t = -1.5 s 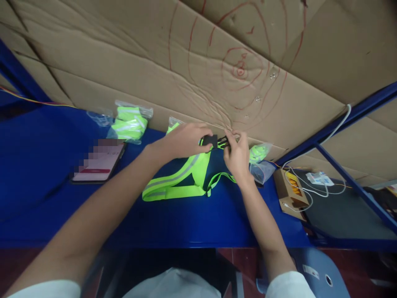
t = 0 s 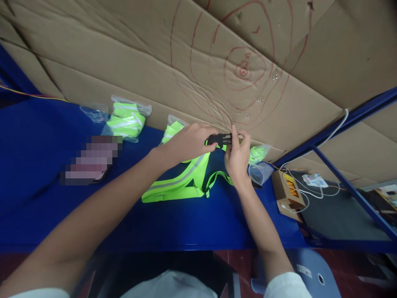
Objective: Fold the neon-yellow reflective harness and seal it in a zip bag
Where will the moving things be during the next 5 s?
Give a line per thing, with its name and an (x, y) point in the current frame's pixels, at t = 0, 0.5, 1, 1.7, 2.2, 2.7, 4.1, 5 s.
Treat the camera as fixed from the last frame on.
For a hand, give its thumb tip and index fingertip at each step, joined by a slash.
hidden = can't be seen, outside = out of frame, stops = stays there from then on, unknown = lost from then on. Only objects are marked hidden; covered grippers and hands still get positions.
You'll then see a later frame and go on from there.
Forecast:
neon-yellow reflective harness: (195, 172) (196, 172) (199, 170) (212, 164) (216, 167) (210, 165) (205, 168) (211, 171)
left hand: (216, 143)/(218, 137) (218, 144)/(220, 136) (213, 144)/(217, 137) (225, 131)/(229, 125) (227, 142)/(226, 143) (232, 131)/(228, 137) (228, 150)/(231, 135) (229, 163)/(232, 147)
right hand: (233, 144)/(232, 124) (219, 147)/(227, 125) (214, 154)/(224, 125) (235, 136)/(233, 134) (238, 154)/(232, 151) (231, 143)/(225, 135) (243, 140)/(228, 138) (241, 136)/(238, 138)

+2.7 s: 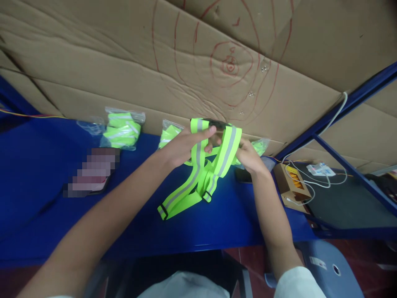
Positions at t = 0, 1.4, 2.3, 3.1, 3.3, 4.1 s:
neon-yellow reflective harness: (205, 166) (200, 170) (207, 172) (214, 174) (214, 173) (213, 169)
left hand: (220, 130)/(219, 136) (221, 149)/(223, 133) (224, 162)/(227, 146) (230, 161)/(228, 146) (230, 165)/(230, 149) (225, 147)/(225, 125)
right hand: (223, 142)/(218, 135) (234, 137)/(220, 136) (233, 133)/(231, 136) (235, 134)/(229, 137) (238, 131)/(231, 136) (240, 128)/(230, 130)

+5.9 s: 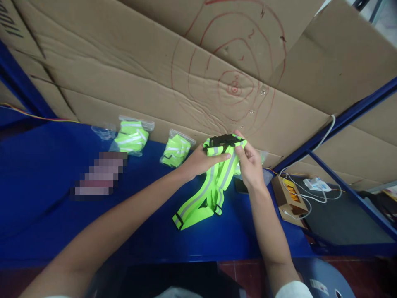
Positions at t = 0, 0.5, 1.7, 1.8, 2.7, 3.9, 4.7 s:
left hand: (233, 154)/(231, 142) (228, 150)/(225, 148) (234, 169)/(235, 163) (234, 170)/(235, 167) (232, 157)/(234, 145) (225, 143)/(220, 154) (229, 161)/(226, 153)
right hand: (237, 145)/(232, 132) (231, 148)/(226, 149) (238, 145)/(235, 144) (234, 152)/(233, 147) (249, 142)/(235, 142) unknown

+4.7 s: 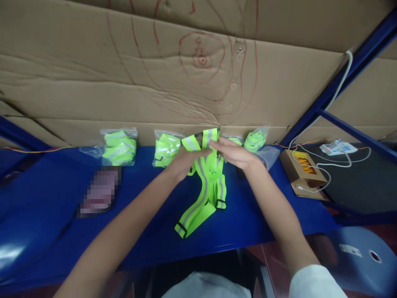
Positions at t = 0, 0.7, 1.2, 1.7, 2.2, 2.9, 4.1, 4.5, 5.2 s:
neon-yellow reflective harness: (205, 175) (204, 175) (202, 168) (194, 180) (193, 177) (196, 177) (202, 172) (191, 174) (202, 164)
left hand: (214, 151)/(213, 142) (214, 153)/(220, 149) (211, 157)/(220, 150) (185, 129)/(219, 155) (203, 148)/(212, 145) (202, 149)/(213, 142) (214, 157)/(221, 155) unknown
right hand: (206, 140)/(200, 145) (212, 133)/(213, 134) (218, 127)/(217, 125) (218, 137)/(210, 130) (217, 141)/(213, 121) (207, 143)/(213, 139) (208, 137)/(215, 133) (205, 151)/(196, 135) (204, 141)/(206, 138)

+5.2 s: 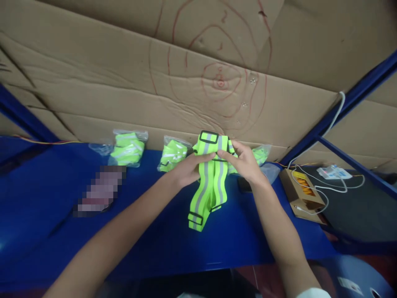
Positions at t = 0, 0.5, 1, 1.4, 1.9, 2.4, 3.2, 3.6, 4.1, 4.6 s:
neon-yellow reflective harness: (211, 174) (211, 179) (207, 177) (209, 175) (220, 166) (216, 168) (216, 160) (216, 168) (212, 169) (205, 192)
left hand: (217, 156)/(221, 151) (204, 146)/(225, 156) (215, 172)/(223, 161) (216, 172)/(221, 157) (222, 179)/(226, 160) (224, 180)/(226, 169) (220, 175)/(222, 147) (227, 178)/(228, 169) (204, 147)/(211, 133) (207, 186)/(205, 164)
right hand: (218, 152)/(217, 149) (223, 153)/(215, 144) (228, 172)/(217, 145) (219, 167)/(216, 147) (223, 152)/(225, 141) (219, 156)/(223, 139) (213, 162)/(217, 144) (214, 158)/(216, 143) (219, 164)/(203, 154) (217, 175)/(212, 168)

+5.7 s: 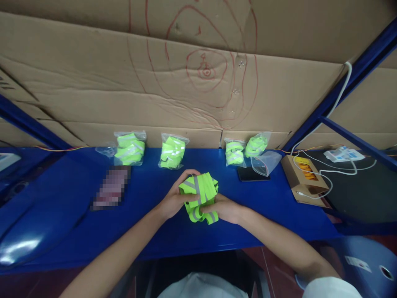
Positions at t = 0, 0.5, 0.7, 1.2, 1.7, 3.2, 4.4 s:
neon-yellow reflective harness: (200, 196) (200, 194) (201, 194) (203, 196) (203, 194) (207, 190) (199, 187)
left hand: (201, 197)/(197, 176) (200, 199)/(195, 178) (200, 199)/(196, 178) (203, 201)/(202, 182) (203, 198)/(205, 186) (207, 190)/(200, 167) (200, 181)/(204, 178)
right hand: (199, 213)/(194, 202) (204, 207)/(197, 203) (205, 205)/(197, 203) (206, 206)/(197, 196) (205, 205)/(200, 198) (206, 196)/(204, 179) (264, 160)/(266, 159)

